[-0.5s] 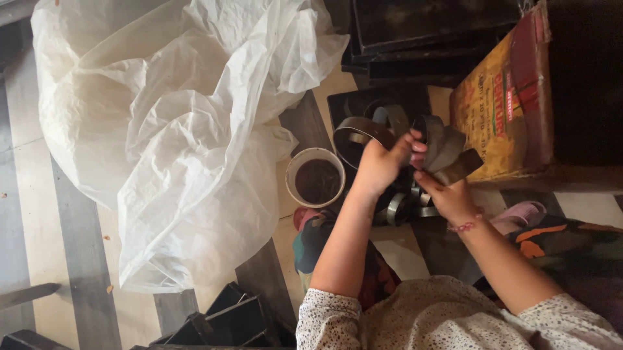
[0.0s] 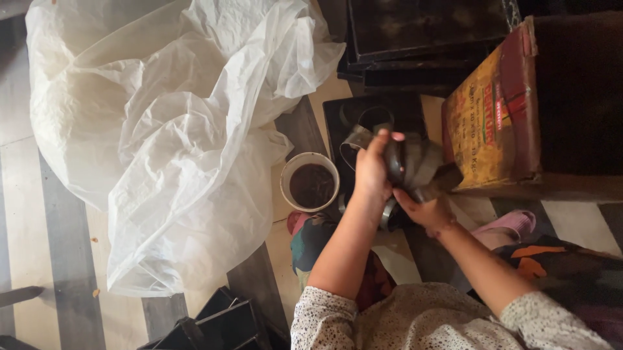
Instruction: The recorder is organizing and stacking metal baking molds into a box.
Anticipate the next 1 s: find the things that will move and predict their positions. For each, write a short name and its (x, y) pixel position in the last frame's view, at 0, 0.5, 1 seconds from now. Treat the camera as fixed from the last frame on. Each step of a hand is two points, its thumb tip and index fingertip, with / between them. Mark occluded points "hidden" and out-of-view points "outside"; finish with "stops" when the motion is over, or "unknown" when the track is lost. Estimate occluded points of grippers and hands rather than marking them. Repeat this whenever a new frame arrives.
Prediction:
left hand: (392, 133)/(406, 139) (388, 139)/(406, 136) (375, 136)/(385, 140)

